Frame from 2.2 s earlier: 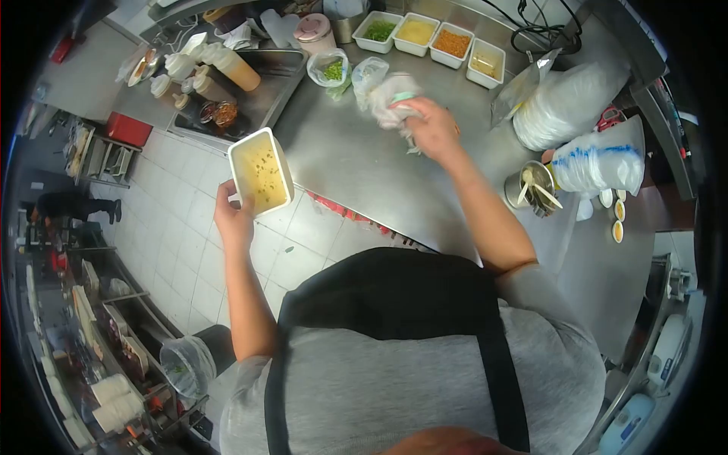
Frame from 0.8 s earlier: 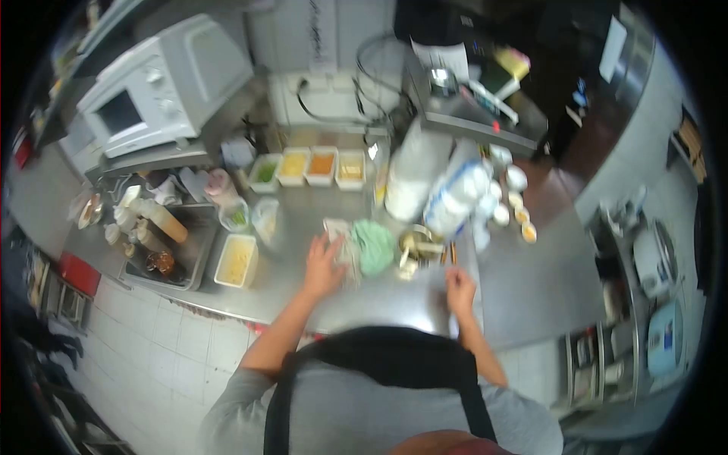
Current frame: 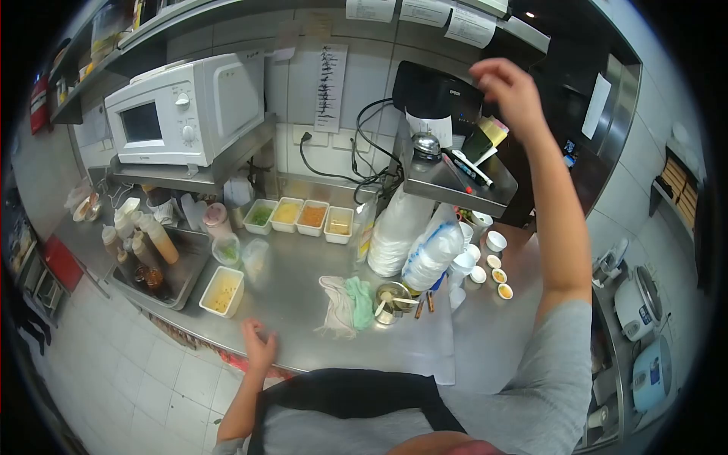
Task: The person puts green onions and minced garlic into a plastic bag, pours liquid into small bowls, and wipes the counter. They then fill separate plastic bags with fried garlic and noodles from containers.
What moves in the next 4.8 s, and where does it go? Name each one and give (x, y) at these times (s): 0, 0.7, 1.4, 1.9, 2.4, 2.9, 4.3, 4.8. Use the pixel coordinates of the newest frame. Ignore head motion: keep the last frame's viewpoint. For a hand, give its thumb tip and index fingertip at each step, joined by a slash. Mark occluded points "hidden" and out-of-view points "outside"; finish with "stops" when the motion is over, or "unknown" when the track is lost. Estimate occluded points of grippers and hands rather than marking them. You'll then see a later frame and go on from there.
white rectangular plastic tub with garlic residue: (222, 291) (222, 291) (222, 291) (222, 291) (222, 291) (190, 301) (284, 283) (284, 283)
left hand: (270, 333)/(262, 328) (269, 332)/(255, 312) (267, 330)/(251, 310) (267, 331)/(251, 310) (231, 320)/(216, 321) (177, 319)/(168, 310) (249, 320)/(243, 308) (248, 314)/(239, 300)
right hand: (483, 82)/(474, 74) outside outside outside (333, 208)/(305, 186) (284, 323)/(282, 294) (318, 274)/(319, 271) (325, 266)/(325, 259)

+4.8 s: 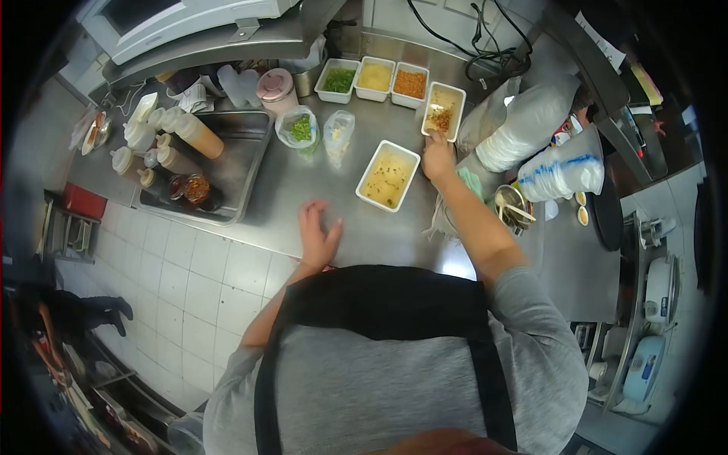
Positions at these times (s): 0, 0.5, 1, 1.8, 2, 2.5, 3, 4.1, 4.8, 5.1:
white rectangular plastic tub with garlic residue: (388, 175) (334, 179) (308, 193) stops
white rectangular plastic tub for fried garlic: (442, 111) (431, 168) (415, 195) (415, 195) (415, 195) (415, 195) (415, 195) (415, 195) (404, 197) (418, 206)
clear plastic bag with blue print: (564, 167) (564, 167) (568, 169) (603, 168) (627, 197) (498, 240) (436, 220) (404, 242) (358, 241) (388, 236)
left hand: (342, 220)/(329, 203) (322, 201)/(320, 185) (299, 211)/(281, 195) (449, 251)/(445, 228) (457, 247)/(455, 225) (482, 255)/(499, 243) (435, 270)/(437, 260) (388, 275)/(385, 253) (351, 268)/(341, 247) (380, 259)/(372, 236)
right hand: (428, 150)/(427, 140) (413, 222)/(415, 206) (595, 182)/(611, 183) (642, 203)/(636, 184) (649, 232)/(647, 206) (564, 229)/(545, 206) (461, 238)/(465, 219) (426, 237)/(426, 212) (432, 195)/(437, 192) (455, 197)/(462, 192)

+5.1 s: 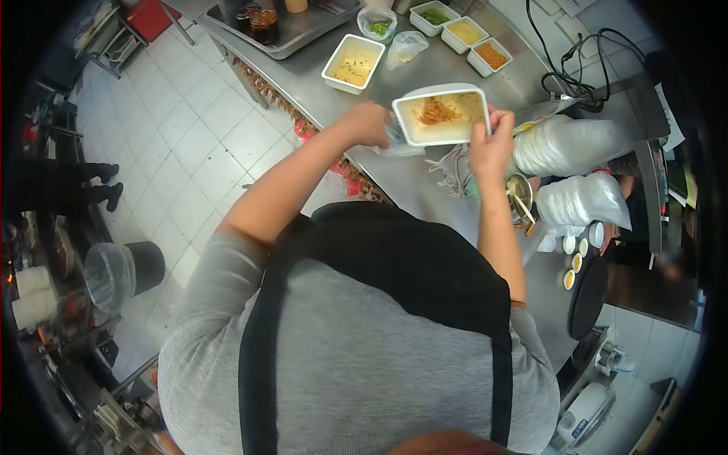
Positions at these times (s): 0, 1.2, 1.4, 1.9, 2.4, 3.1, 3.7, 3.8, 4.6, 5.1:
white rectangular plastic tub for fried garlic: (441, 115) (437, 108) (450, 112) (499, 125) (448, 149) (358, 54) stops
white rectangular plastic tub for orange fried noodles: (490, 57) (490, 57) (490, 57) (490, 57) (490, 57) (493, 55) (469, 94) (448, 114) (438, 127) (438, 127)
clear plastic bag with blue print: (397, 139) (405, 128) (405, 130) (431, 85) (432, 66) stops
clear plastic bag: (585, 200) (585, 200) (585, 200) (585, 200) (585, 200) (585, 200) (585, 200) (585, 200) (587, 200) (593, 236)
left hand: (378, 147)/(384, 127) (396, 138)/(401, 116) (398, 137)/(403, 114) (417, 98)/(417, 73) (419, 69)/(413, 52) (344, 51)/(337, 25) (412, 89)/(416, 51) (424, 114)/(429, 75) (569, 221)/(581, 167) (548, 211)/(581, 165)
right hand: (479, 124)/(488, 123) (460, 134)/(454, 99) (469, 131)/(472, 96) (504, 147)/(517, 132) (470, 170)/(467, 159) (463, 71)/(472, 69) (440, 132)/(455, 124) (420, 159)/(435, 147) (624, 212)/(629, 213) (648, 269)/(654, 264)

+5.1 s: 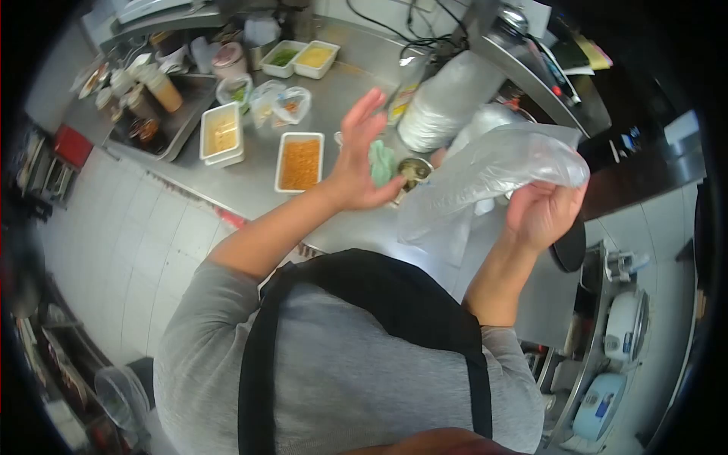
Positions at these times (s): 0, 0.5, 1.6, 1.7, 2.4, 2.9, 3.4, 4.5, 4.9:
white rectangular plastic tub for orange fried noodles: (300, 163) (300, 163) (300, 163) (300, 163) (300, 163) (312, 193) (320, 203) (311, 175) (311, 175)
clear plastic bag: (495, 171) (276, 131) (299, 177) (300, 175) (248, 177) (244, 182) (285, 145) (298, 176) (303, 198)
left hand: (411, 179)/(393, 115) (262, 159)/(256, 162) (262, 189)/(263, 175) (257, 193)/(264, 191) (223, 200)/(230, 177) (228, 203)/(221, 170) (264, 167)/(270, 136) (305, 204)/(304, 166) (302, 186)/(300, 166)
right hand: (561, 162)/(567, 152) (298, 166)/(299, 136) (315, 172)/(315, 129) (315, 166)/(306, 131) (248, 203)/(238, 188) (344, 214)/(339, 193) (327, 230)/(354, 185) (318, 196)/(305, 145) (316, 196)/(305, 145)

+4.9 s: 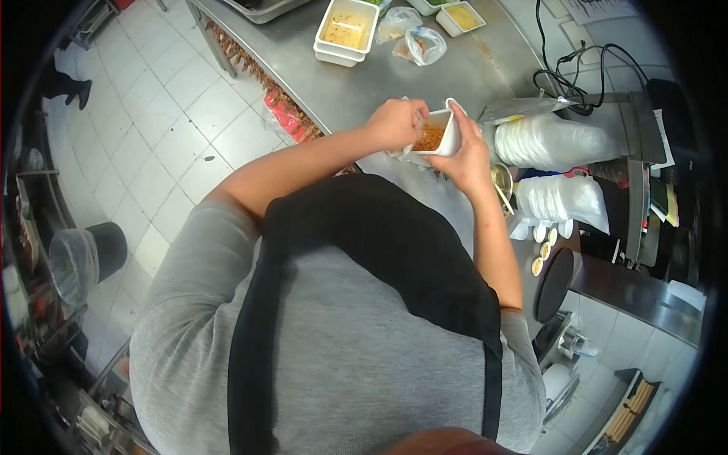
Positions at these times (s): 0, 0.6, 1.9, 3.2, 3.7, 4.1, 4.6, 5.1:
white rectangular plastic tub for orange fried noodles: (436, 133) (436, 130) (466, 125) (506, 91) (521, 100) (499, 84) (497, 123) (434, 106)
clear plastic bag: (404, 146) (412, 141) (401, 130) (415, 129) (415, 129) (415, 129) (415, 129) (401, 131)
left hand: (414, 135)/(421, 114) (414, 120)/(414, 108) (405, 109)/(417, 97) (495, 59)/(490, 56) (501, 64)/(502, 63) (483, 47)/(484, 51) (462, 82)/(460, 72) (404, 108)/(419, 89)
right hand: (431, 157)/(453, 105) (435, 155)/(451, 101) (476, 156)/(507, 99) (506, 94)/(511, 86) (517, 98)/(519, 88) (517, 103)/(540, 96) (504, 160)/(541, 118) (450, 139)/(434, 76)

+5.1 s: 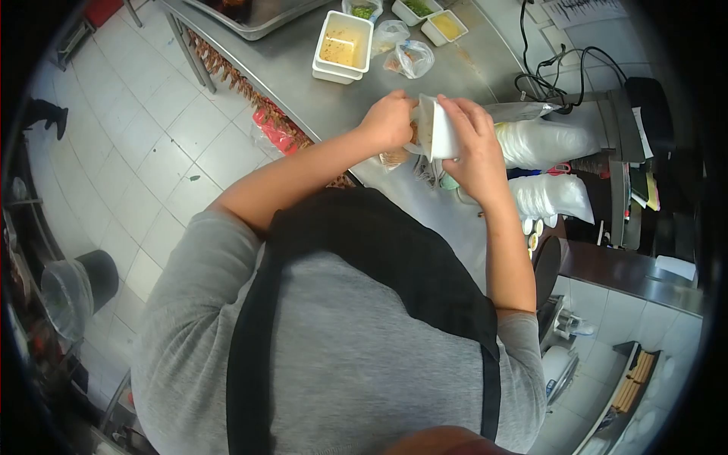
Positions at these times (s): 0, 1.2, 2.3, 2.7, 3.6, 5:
bunch of white and green cleaning cloths: (438, 174) (438, 174) (438, 174) (438, 174) (447, 128) (436, 167)
white rectangular plastic tub for orange fried noodles: (438, 126) (350, 23) (348, 31) stops
clear plastic bag: (399, 146) (411, 138) (405, 134) (400, 126) (305, 73) (436, 92)
left hand: (404, 125)/(417, 106) (334, 15)/outside (413, 115)/(422, 108) (400, 109)/(398, 98) (297, 32)/(291, 31) (419, 85)/(412, 78)
right hand: (453, 156)/(442, 101) (448, 145)/(452, 139) (425, 141)/(434, 130) (434, 112)/(434, 102) (435, 113)/(438, 107) (463, 91)/(467, 88)

